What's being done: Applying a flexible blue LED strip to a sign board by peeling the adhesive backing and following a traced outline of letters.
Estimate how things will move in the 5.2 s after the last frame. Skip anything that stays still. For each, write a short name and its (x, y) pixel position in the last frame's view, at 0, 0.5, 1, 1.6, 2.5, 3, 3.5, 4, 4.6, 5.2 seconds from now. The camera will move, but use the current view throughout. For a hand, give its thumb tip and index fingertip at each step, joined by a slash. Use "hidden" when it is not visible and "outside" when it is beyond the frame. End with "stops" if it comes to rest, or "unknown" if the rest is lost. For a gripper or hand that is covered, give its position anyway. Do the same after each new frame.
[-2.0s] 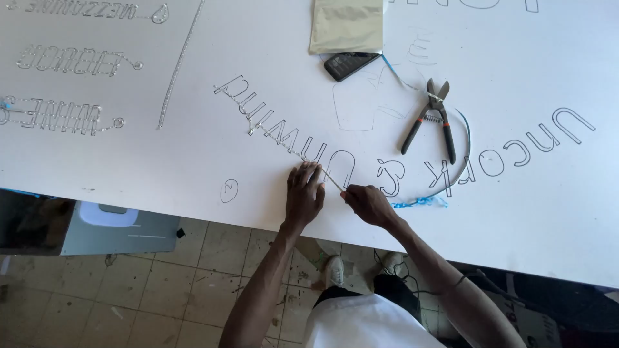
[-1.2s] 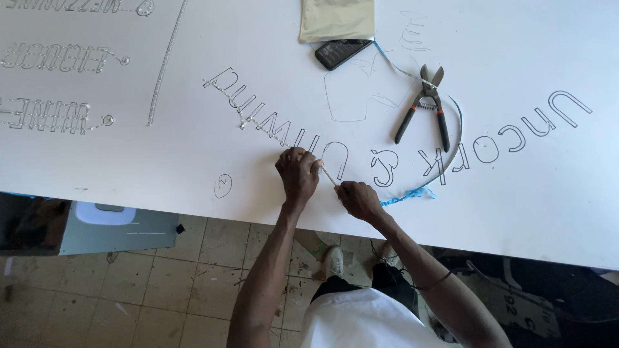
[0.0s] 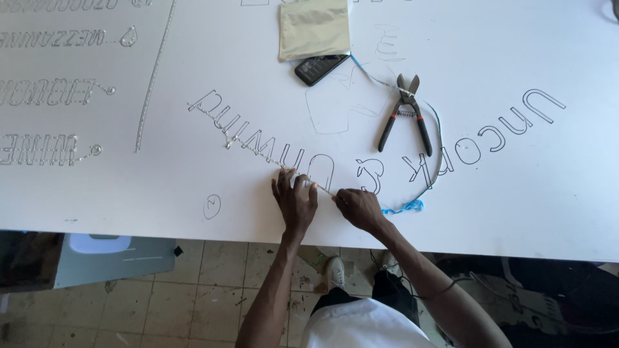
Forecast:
flexible LED strip: (326, 190) (318, 190) (320, 194) (325, 192) (337, 193) (353, 190) (360, 186) (370, 193) (361, 191) (369, 191)
left hand: (316, 184)/(308, 179) (307, 185)/(308, 180) (303, 186)/(308, 180) (312, 180)/(307, 182) (323, 189)/(313, 175) (322, 185)/(313, 181) (332, 184)/(321, 181) (338, 191)/(332, 187) (341, 193)/(340, 191) (350, 208)/(342, 189)
right hand: (337, 197)/(340, 202) (328, 199)/(327, 211) (332, 207)/(328, 217) (339, 197)/(341, 205) (353, 195)/(356, 202) (386, 192)/(389, 199) (396, 190)/(399, 194) (478, 166)/(486, 150) (382, 201)/(383, 188) (398, 194)/(393, 187)

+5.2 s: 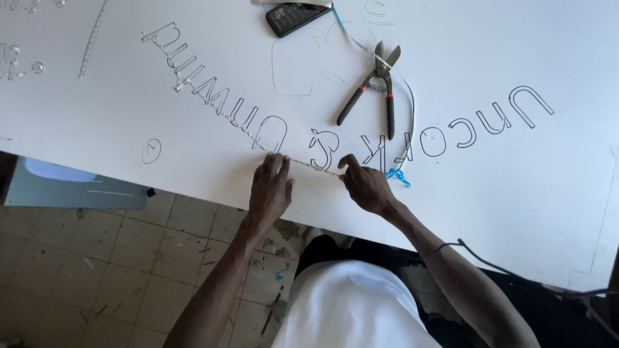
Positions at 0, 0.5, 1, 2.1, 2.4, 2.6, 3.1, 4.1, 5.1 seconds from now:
flexible LED strip: (315, 167) (327, 170) (335, 168) (380, 155) (376, 157) (373, 160) (340, 171) (363, 168) (375, 169)
crumpled blue adhesive backing: (398, 176) (398, 176) (398, 176) (490, 145) (554, 136) (559, 142) stops
left hand: (293, 181)/(288, 160) (308, 185)/(302, 165) (326, 185)/(303, 162) (326, 174)/(312, 163) (332, 180)/(317, 163) (334, 178)/(319, 163) (322, 179)/(308, 162) (344, 185)/(332, 168) (376, 188)/(362, 168)
right hand: (345, 176)/(341, 168) (351, 177)/(346, 173) (359, 173)/(351, 166) (463, 145)/(467, 144) (539, 128)/(541, 126) (413, 156)/(410, 145) (363, 174)/(362, 176) (395, 165)/(394, 165) (386, 168)/(395, 172)

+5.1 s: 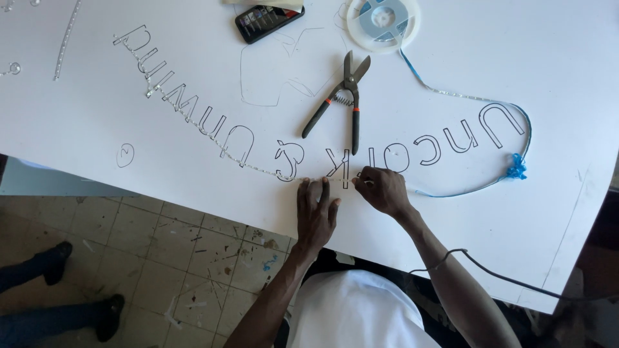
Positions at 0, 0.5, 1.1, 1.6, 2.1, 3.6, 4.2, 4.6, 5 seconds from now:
flexible LED strip: (340, 180) (358, 176) (364, 176) (368, 174) (372, 172) (425, 163) (435, 158) (457, 151) (452, 154)
left hand: (339, 200)/(327, 179) (356, 201)/(349, 176) (359, 203)/(355, 179) (371, 197)/(361, 174) (376, 194)/(369, 172) (415, 194)/(411, 170) (442, 181)/(431, 161) (451, 178)/(441, 158) (450, 180)/(441, 157)
right hand: (350, 180)/(361, 184) (373, 177)/(375, 175) (375, 173)/(383, 176) (374, 172)/(383, 177) (377, 170)/(382, 173) (446, 156)/(450, 158) (445, 154)/(447, 154) outside (468, 157)/(461, 153)

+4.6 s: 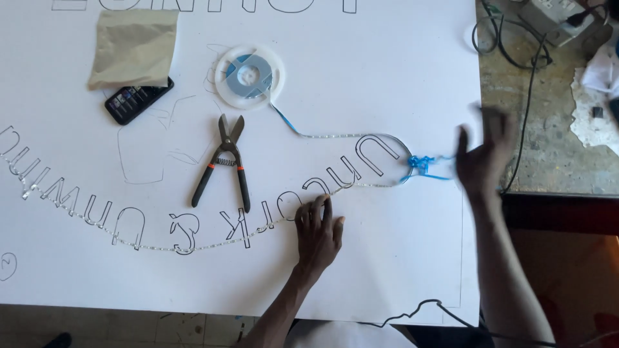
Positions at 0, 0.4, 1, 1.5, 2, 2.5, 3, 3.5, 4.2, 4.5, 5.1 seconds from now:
flexible LED strip: (340, 189) (342, 190) (357, 181) (361, 179) (370, 176) (377, 175) (387, 166) (388, 162) (406, 147) (408, 139) (398, 144)
crumpled blue adhesive backing: (422, 165) (422, 165) (422, 165) (422, 165) (422, 165) (422, 165) (409, 160) (406, 154) (429, 144) (434, 126) (416, 111)
left hand: (340, 217)/(328, 199) (345, 216)/(332, 195) (347, 217)/(335, 196) (365, 211)/(347, 190) (382, 201)/(363, 177) (385, 198)/(373, 174) (387, 195)/(378, 172) (391, 193)/(384, 167) (390, 167)/(392, 150) (411, 153)/(408, 135) (414, 124)/(409, 128)
right hand: (465, 124)/(474, 107) (356, 190)/(351, 187) (383, 167)/(378, 164) (378, 169)/(379, 168) (385, 175)/(379, 165) (381, 173)/(383, 170) (402, 157)/(400, 155) (400, 155)/(397, 153) (427, 134)/(423, 130) (418, 126)/(415, 120) (392, 150)/(405, 135)

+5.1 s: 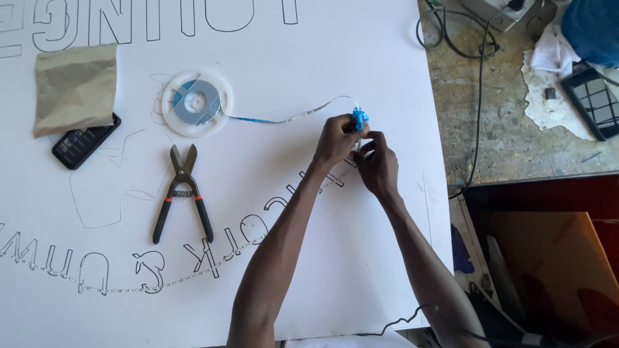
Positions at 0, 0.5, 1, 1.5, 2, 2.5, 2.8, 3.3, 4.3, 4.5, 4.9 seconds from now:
flexible LED strip: (358, 147) (351, 135) (351, 151) (347, 154) (343, 153) (330, 143) (328, 145) (329, 147) (324, 149) (318, 163) (307, 169)
crumpled blue adhesive backing: (360, 118) (267, 96) (250, 105) stops
left hand: (370, 126)/(366, 131) (280, 87)/(255, 86) (349, 144)/(344, 143) (339, 144)/(332, 142) (330, 142)/(322, 140) (318, 134)/(317, 136) (319, 141)/(319, 142) (322, 153)/(325, 151) (323, 161)/(322, 161) (310, 171)/(312, 172) (291, 184)/(293, 187)
right hand: (354, 153)/(365, 137) (359, 156)/(361, 144) (360, 159)/(359, 147) (357, 158)/(355, 156) (359, 166)/(353, 161) (358, 170)/(341, 150) (352, 167)/(336, 149) (338, 148)/(333, 143) (330, 146)/(335, 142) (333, 148)/(327, 147) (335, 167)/(325, 150)

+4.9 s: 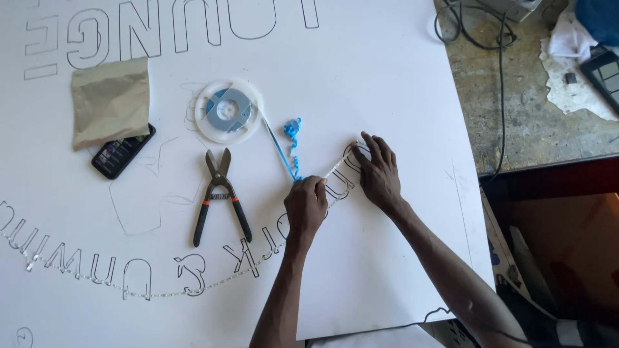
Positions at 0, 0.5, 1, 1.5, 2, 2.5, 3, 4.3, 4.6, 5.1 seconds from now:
flexible LED strip: (337, 165) (334, 170) (328, 181) (319, 189) (309, 209) (316, 183) (310, 204) (280, 234) (277, 207) (282, 222)
white plastic LED reel: (227, 110) (227, 110) (227, 110) (227, 110) (227, 110) (260, 152) (240, 208) (178, 229) (128, 240) (187, 215)
crumpled blue adhesive backing: (293, 133) (293, 133) (293, 133) (293, 133) (293, 133) (290, 232) (268, 328) stops
left hand: (321, 181)/(323, 184) (316, 190)/(318, 192) (311, 195)/(312, 200) (310, 199)/(312, 200) (298, 233)/(302, 226) (273, 186)/(270, 163) (218, 190)/(227, 190) (191, 235)/(179, 232) (139, 247)/(124, 246) (197, 219)/(186, 216)
right hand: (361, 163)/(351, 147) (360, 162)/(351, 143) (350, 166)/(349, 144) (337, 189)/(330, 170) (325, 185)/(318, 174) (280, 197)/(284, 193) (324, 199)/(328, 169) (228, 265)/(218, 255) (299, 208)/(291, 208) (231, 251)/(245, 262)

